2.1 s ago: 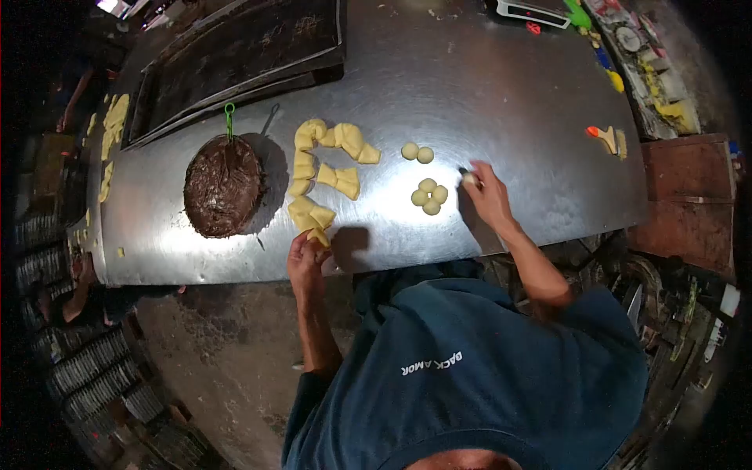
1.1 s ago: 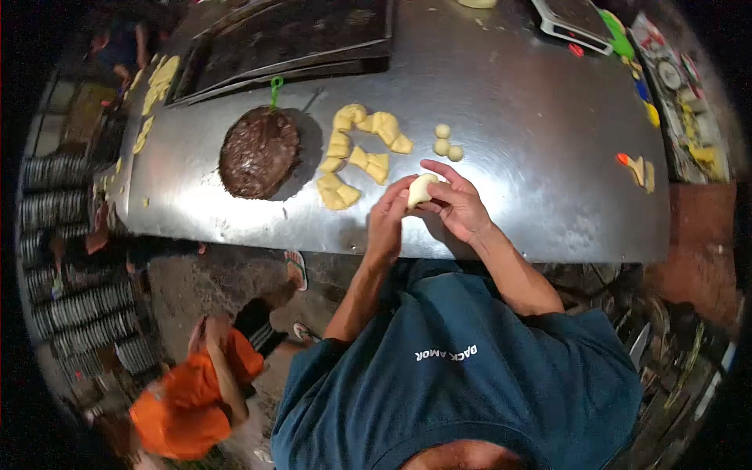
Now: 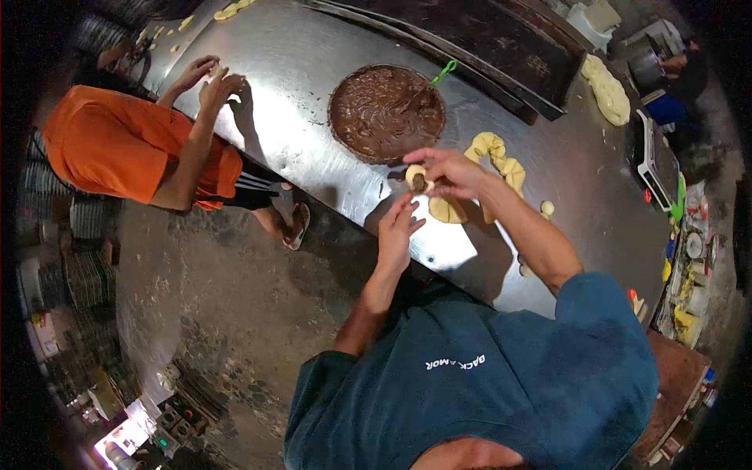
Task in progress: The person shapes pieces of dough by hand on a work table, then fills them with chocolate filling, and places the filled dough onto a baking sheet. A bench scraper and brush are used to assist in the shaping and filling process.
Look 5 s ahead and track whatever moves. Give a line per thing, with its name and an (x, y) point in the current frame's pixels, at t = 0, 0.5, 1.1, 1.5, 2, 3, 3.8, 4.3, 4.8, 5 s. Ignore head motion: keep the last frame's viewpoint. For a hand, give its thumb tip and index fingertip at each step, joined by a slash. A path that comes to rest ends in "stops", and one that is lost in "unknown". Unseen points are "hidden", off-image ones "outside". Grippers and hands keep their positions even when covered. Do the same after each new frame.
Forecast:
small piece of yellow dough: (417, 177) (504, 245) (529, 274) (563, 289) (571, 290) (591, 293) (577, 296) hidden hidden hidden
left hand: (410, 207)/(412, 195) (488, 251)/(487, 240) (527, 273)/(526, 264) (536, 293)/(535, 281) (496, 281)/(488, 269) (580, 294)/(589, 277) (570, 293)/(569, 287) (530, 272)/(526, 260) (535, 211)/(532, 201) (561, 208)/(566, 195)
right hand: (427, 179)/(407, 162) (506, 260)/(510, 233) (536, 286)/(541, 279) (558, 304)/(561, 297) (581, 279)/(579, 278) (601, 296)/(599, 279) (578, 306)/(586, 287) (557, 302)/(559, 299) (577, 259)/(577, 259) (552, 287)/(558, 280)

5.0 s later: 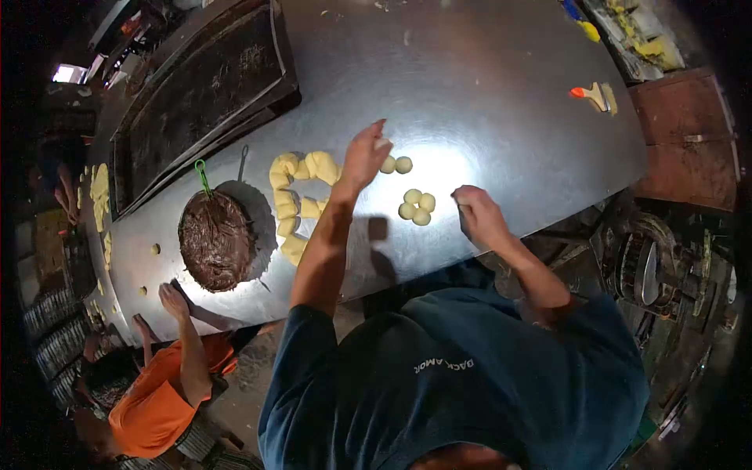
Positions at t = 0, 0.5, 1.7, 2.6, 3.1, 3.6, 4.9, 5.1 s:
cluster of dough balls: (395, 163) (394, 160) hidden hidden (247, 84) stops
left hand: (383, 138)/(377, 120) (389, 173)/(385, 128) (361, 282)/(353, 266) (292, 329)/(284, 319) (402, 228)/(395, 213) (420, 222)/(409, 204) (332, 293)/(326, 279) (315, 298)/(312, 285)
right hand: (461, 205)/(460, 193) (406, 173)/(395, 136) (450, 191)/(448, 185) (230, 90)/(228, 71) (420, 189)/(403, 185) (437, 210)/(413, 188) (418, 238)/(406, 223) (431, 225)/(417, 221)

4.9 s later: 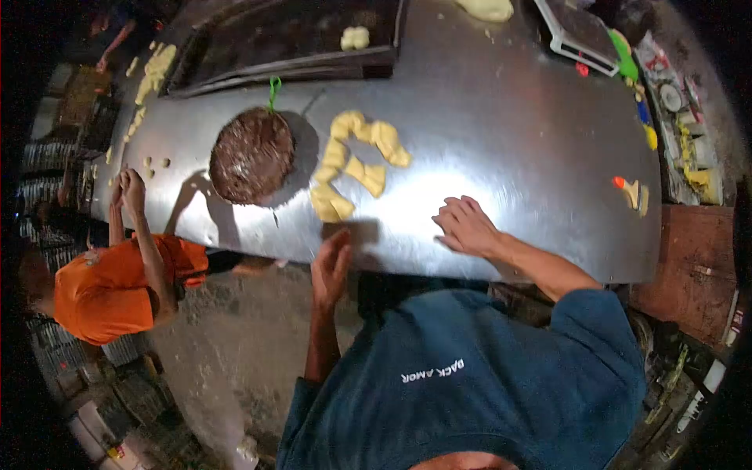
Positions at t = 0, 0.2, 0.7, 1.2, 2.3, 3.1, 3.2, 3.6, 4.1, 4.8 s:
pastry brush with orange-tipped handle: (632, 193) (632, 193) (632, 193) (632, 193) (665, 139) (463, 108) (548, 82) (456, 84) (600, 101) (652, 195)
cluster of four dough balls: (455, 215) (456, 216) (301, 35) (302, 41) stops
left hand: (345, 247)/(345, 233) (325, 246)/(326, 234) (246, 253)/(245, 243) (266, 224)/(274, 221) (385, 231)/(372, 226) (305, 273)/(304, 275) (215, 200)/(215, 197) (195, 206)/(193, 203) (272, 129)/(266, 122) (308, 106)/(304, 90)
right hand: (441, 236)/(437, 218) (457, 231)/(447, 221) (293, 37)/(302, 29) (343, 89)/(343, 72) (663, 138)/(667, 136) (470, 119)/(468, 113) (550, 96)/(547, 90) (450, 91)/(444, 91) (591, 106)/(588, 106) (649, 199)/(645, 204)

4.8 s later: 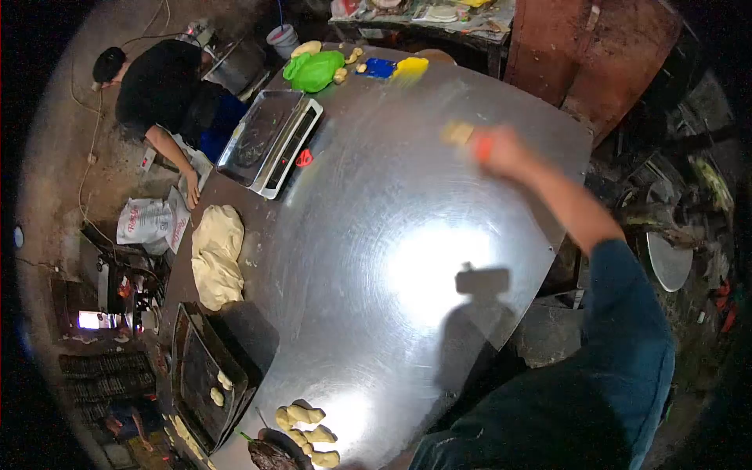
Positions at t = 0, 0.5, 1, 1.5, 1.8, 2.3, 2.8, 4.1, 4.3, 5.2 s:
pastry brush with orange-tipped handle: (468, 139) (562, 267) (462, 357) (313, 289) (370, 137) (435, 210) (476, 306) (509, 266) stops
wedge of yellow dough: (315, 415) (315, 415) (315, 415) (315, 415) (315, 415) (315, 415) (315, 415) (315, 415) (315, 415) (332, 467)
left hand: (255, 441)/(245, 436) outside outside (264, 464)/(266, 465) (269, 393)/(270, 395) (302, 330)/(300, 333) (308, 366)/(305, 368) outside outside outside/(325, 469)
right hand: (469, 154)/(476, 159) (537, 268)/(535, 271) (474, 338)/(472, 336) (337, 292)/(328, 292) (381, 142)/(377, 135) (451, 184)/(451, 178) (499, 283)/(499, 286) (375, 364)/(370, 349) (316, 409)/(316, 399) outside

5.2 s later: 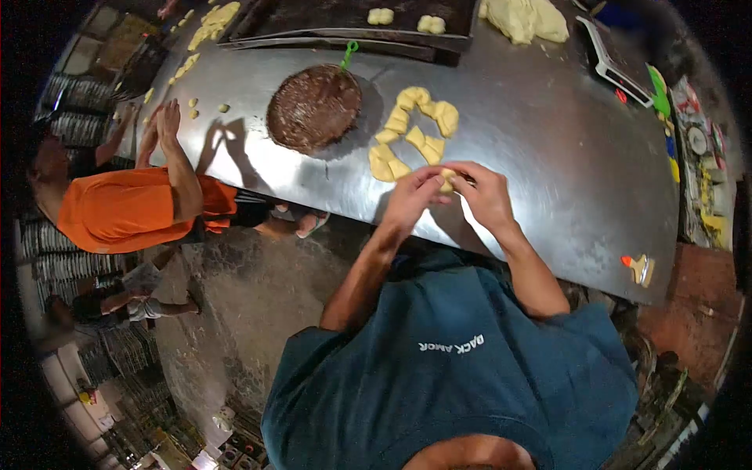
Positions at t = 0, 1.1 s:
left hand: (443, 178)/(448, 172) (319, 194)/(318, 183)
right hand: (454, 178)/(449, 163) (303, 129)/(287, 123)

